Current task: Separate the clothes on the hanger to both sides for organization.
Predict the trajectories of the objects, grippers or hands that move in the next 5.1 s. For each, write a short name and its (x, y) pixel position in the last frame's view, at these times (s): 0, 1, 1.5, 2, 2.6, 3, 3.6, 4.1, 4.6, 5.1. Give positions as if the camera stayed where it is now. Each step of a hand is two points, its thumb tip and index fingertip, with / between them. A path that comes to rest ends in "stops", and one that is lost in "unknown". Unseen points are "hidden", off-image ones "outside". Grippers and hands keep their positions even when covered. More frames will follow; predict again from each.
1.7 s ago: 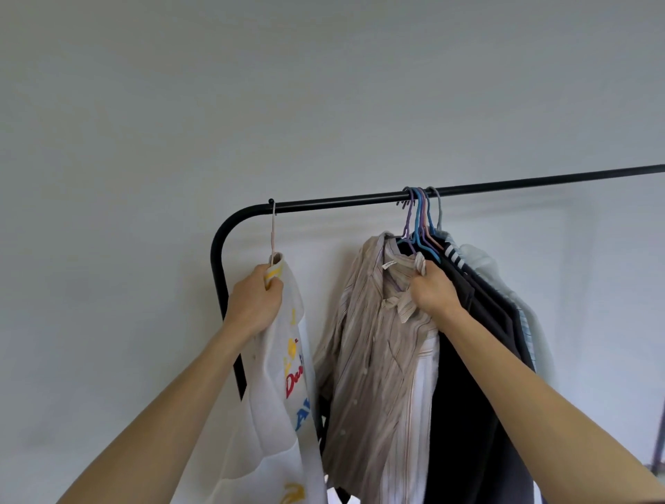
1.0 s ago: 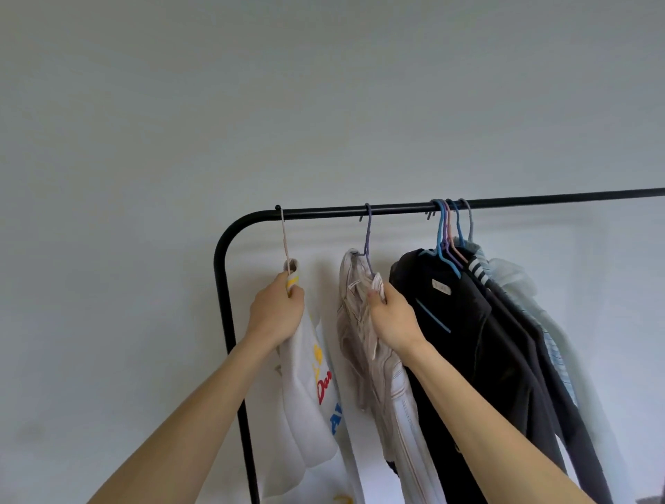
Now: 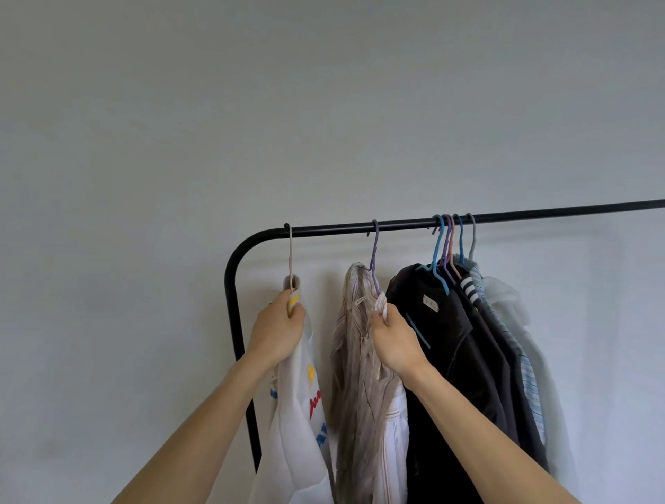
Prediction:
cream sweatshirt with yellow collar and colorful lettering: (297, 418) (314, 372) stops
beige striped shirt on purple hanger: (369, 400) (392, 385) (409, 382) (429, 384) (423, 377) (397, 388) (396, 388) (470, 349) stops
black jacket on blue hanger: (442, 364) (455, 391) (466, 369) (532, 378) (504, 374) (456, 377) (455, 381) (517, 367) (496, 381) (483, 393)
black and white jacket with gold lettering: (488, 374) hidden hidden outside (588, 327) (588, 327) (588, 327) (588, 327) (651, 359) (590, 365)
black top with white-striped collar: (507, 369) (507, 369) (507, 369) (662, 325) outside stops
light blue striped shirt: (530, 385) (530, 385) (530, 385) (659, 352) outside stops
white hoodie with red print: (540, 374) (540, 374) (540, 374) (652, 288) stops
left hand: (297, 302)/(303, 297) (398, 309)/(379, 288) (384, 287)/(388, 277) (387, 297)/(373, 270) (392, 302)/(378, 262) (379, 308)/(366, 265) (381, 308)/(369, 272) (484, 283)/(452, 256) (480, 308)/(474, 310) (452, 306)/(448, 282)
right hand: (376, 310)/(372, 320) (457, 333)/(475, 338) (456, 313)/(449, 310) (534, 303)/(525, 294) (473, 314)/(460, 305) (445, 321)/(433, 305) (440, 318)/(431, 301) (544, 302)/(552, 278) (558, 303)/(557, 302) (515, 303)/(504, 306)

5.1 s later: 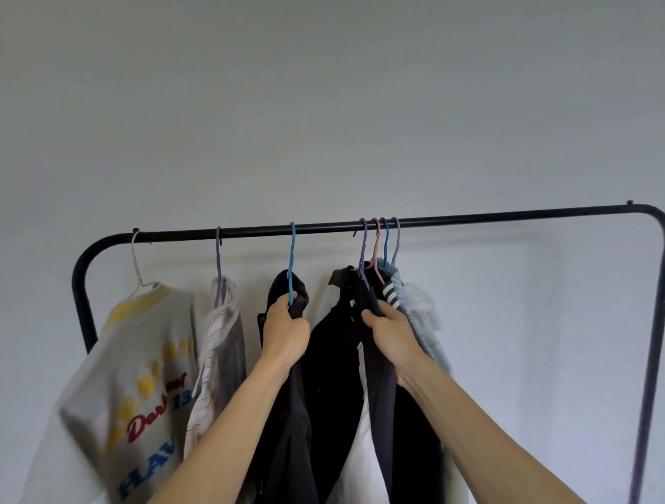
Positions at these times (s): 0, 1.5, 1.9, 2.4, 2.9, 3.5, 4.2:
black jacket on blue hanger: (289, 416) (293, 421) (289, 417) (310, 414) (302, 360) stops
black and white jacket with gold lettering: (359, 395) (357, 399) (351, 397) (389, 408) (379, 399) (373, 390) (407, 378)
black top with white-striped collar: (416, 436) (416, 436) (416, 436) (416, 436) (416, 436) (479, 384) (589, 371)
light blue striped shirt: (405, 307) (405, 307) (405, 307) (405, 307) (405, 307) (405, 307) outside
white hoodie with red print: (428, 333) (428, 333) (428, 333) (428, 333) (428, 333) (428, 333) outside
left hand: (297, 319)/(303, 292) (298, 328)/(296, 288) (294, 329)/(295, 288) (307, 327)/(302, 281) (347, 304)/(334, 259) (375, 308)/(375, 291) (391, 312)/(392, 286)
right hand: (365, 318)/(358, 320) (363, 332)/(354, 309) (361, 334)/(350, 303) (378, 336)/(372, 297) (394, 308)/(411, 290) (461, 318)/(451, 320) (539, 301)/(523, 293)

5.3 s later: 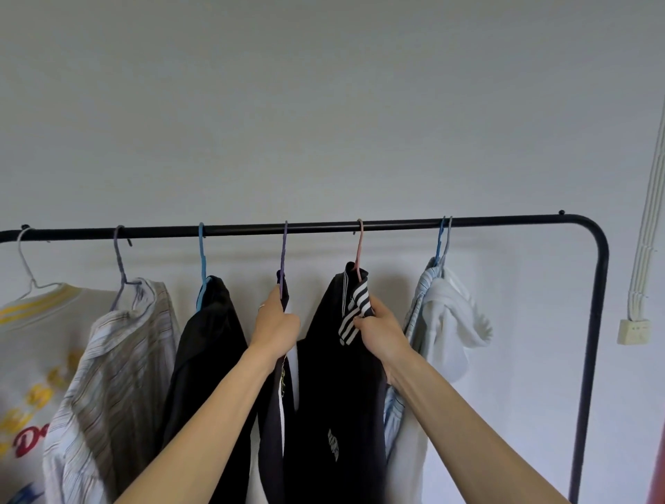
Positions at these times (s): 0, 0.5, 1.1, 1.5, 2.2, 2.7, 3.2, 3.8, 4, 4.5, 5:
black and white jacket with gold lettering: (279, 410) (297, 402) (312, 400) (309, 352) stops
black top with white-striped collar: (343, 400) (355, 397) (378, 395) (348, 383) (369, 395) (402, 388) (388, 389) (375, 397) (381, 396) (401, 397) (432, 349)
light blue striped shirt: (400, 395) (400, 395) (400, 395) (400, 395) (452, 398) (515, 395) (489, 388) (433, 385) (434, 383) (448, 389) (442, 389)
white hoodie with red print: (442, 353) (442, 353) (442, 353) (442, 353) (442, 353) (639, 437) (605, 354) stops
left hand: (285, 321)/(293, 288) (291, 321)/(305, 286) (303, 316)/(306, 276) (322, 296)/(308, 250) (360, 306)/(369, 275) (376, 311)/(381, 271) (372, 312)/(379, 272) (365, 312)/(372, 275) (367, 311)/(371, 273) (374, 311)/(373, 269) (405, 290)/(396, 245)
right hand: (364, 326)/(349, 307) (362, 326)/(350, 296) (369, 329)/(358, 296) (370, 299)/(390, 277) (461, 317)/(445, 304) (519, 311)/(501, 301) (459, 309)/(446, 305) (440, 324)/(422, 303) (433, 326)/(412, 302) (440, 331)/(419, 304) (454, 299)/(461, 286)

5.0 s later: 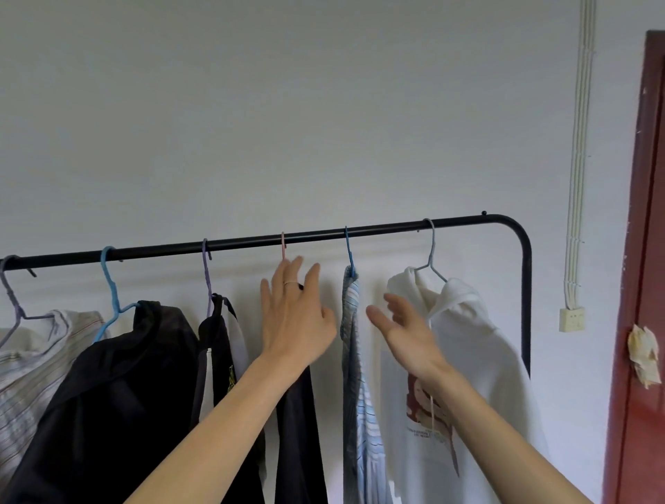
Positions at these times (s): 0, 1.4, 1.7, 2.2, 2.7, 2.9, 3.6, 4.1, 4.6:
light blue striped shirt: (362, 400) (395, 395) (388, 399) (374, 405) (375, 408) (382, 409) (376, 420) (380, 470) (380, 470)
white hoodie with red print: (462, 385) (475, 381) (471, 385) (461, 382) (473, 387) (483, 394) (463, 400) (450, 422) (491, 423)
left hand: (322, 301)/(311, 256) (391, 317)/(377, 271) (382, 317)/(369, 270) (381, 317)/(364, 273) (379, 320)/(366, 273) (388, 315)/(369, 271) (396, 322)/(368, 282) (407, 378)/(385, 321) (421, 386)/(393, 329)
right hand: (369, 306)/(382, 292) (458, 306)/(454, 300) (450, 307)/(438, 301) (472, 304)/(458, 292) (460, 307)/(465, 289) (461, 314)/(470, 290) (458, 343)/(471, 305) (468, 379)/(477, 342) (486, 405)/(488, 361)

